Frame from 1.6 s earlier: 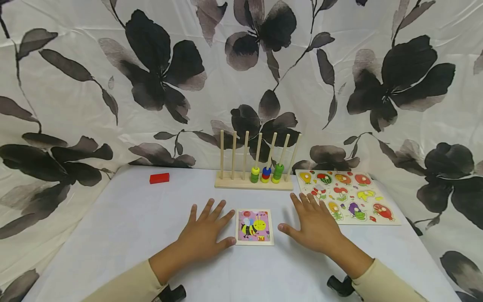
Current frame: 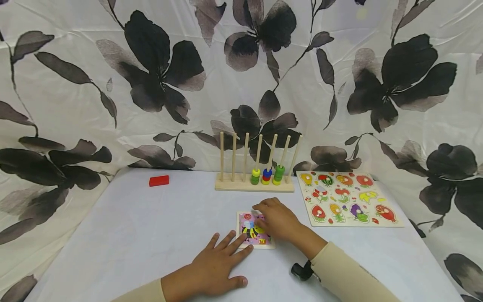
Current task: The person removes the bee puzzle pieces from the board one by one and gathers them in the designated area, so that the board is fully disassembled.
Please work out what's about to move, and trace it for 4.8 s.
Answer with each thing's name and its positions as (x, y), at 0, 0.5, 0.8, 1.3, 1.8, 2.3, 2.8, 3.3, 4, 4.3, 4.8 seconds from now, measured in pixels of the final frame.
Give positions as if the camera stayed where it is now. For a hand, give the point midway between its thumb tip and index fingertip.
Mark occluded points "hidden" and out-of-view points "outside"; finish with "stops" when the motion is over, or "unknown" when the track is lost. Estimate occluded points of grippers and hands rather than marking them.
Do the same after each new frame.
pink puzzle piece with red flower: (246, 217) (246, 217) (246, 217) (246, 218) (246, 218) (245, 218) (243, 217) (244, 215) (265, 218) (273, 220) (286, 225)
right hand: (247, 214) (241, 217) (241, 217) (241, 217) (242, 217) (242, 217) (240, 216) (241, 214) (261, 219) (269, 221) (280, 225)

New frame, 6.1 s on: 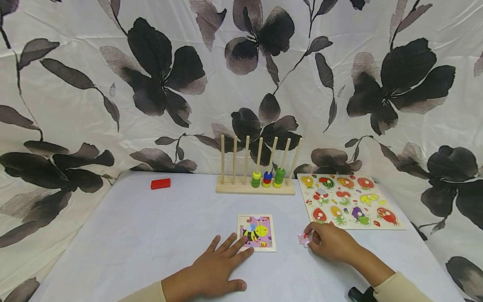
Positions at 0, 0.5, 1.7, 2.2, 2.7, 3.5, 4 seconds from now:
right hand: (300, 239) (301, 240) (272, 226) (258, 223) (248, 221) (243, 222) (243, 222)

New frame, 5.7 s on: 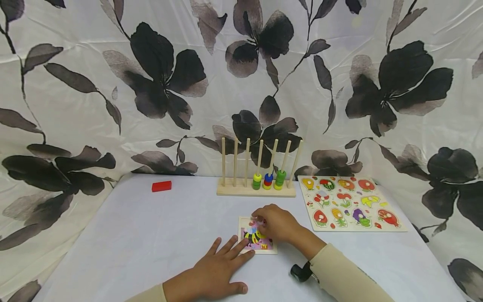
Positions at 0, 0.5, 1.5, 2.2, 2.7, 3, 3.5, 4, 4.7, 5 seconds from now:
pink puzzle piece with blue wing tip: (257, 222) (257, 227) (276, 228) (291, 231) (301, 234) (308, 236) (317, 238) stops
right hand: (248, 222) (249, 227) (269, 228) (284, 231) (296, 233) (302, 235) (311, 237) (314, 239) (313, 240) (308, 236)

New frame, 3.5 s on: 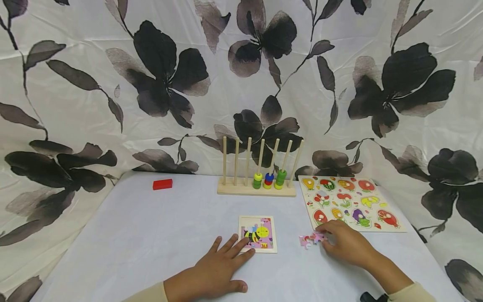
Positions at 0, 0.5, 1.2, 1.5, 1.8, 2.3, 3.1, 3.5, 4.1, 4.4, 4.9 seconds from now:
right hand: (311, 237) (314, 239) (312, 240) (308, 236) (295, 230) (278, 226) (260, 225) (256, 226) stops

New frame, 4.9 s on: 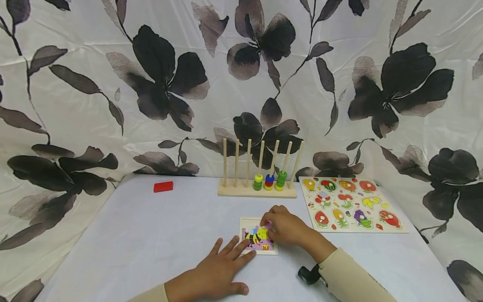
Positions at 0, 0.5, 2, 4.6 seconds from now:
pink puzzle piece with yellow tab: (269, 225) (271, 225) (296, 232) (339, 245)
right hand: (258, 229) (264, 227) (288, 231) (331, 246)

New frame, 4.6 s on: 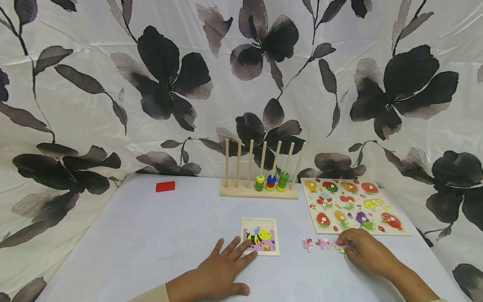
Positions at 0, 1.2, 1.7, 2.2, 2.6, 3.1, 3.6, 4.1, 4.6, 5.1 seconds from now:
right hand: (332, 248) (321, 240) (290, 232) (266, 231) (253, 232) (246, 232) stops

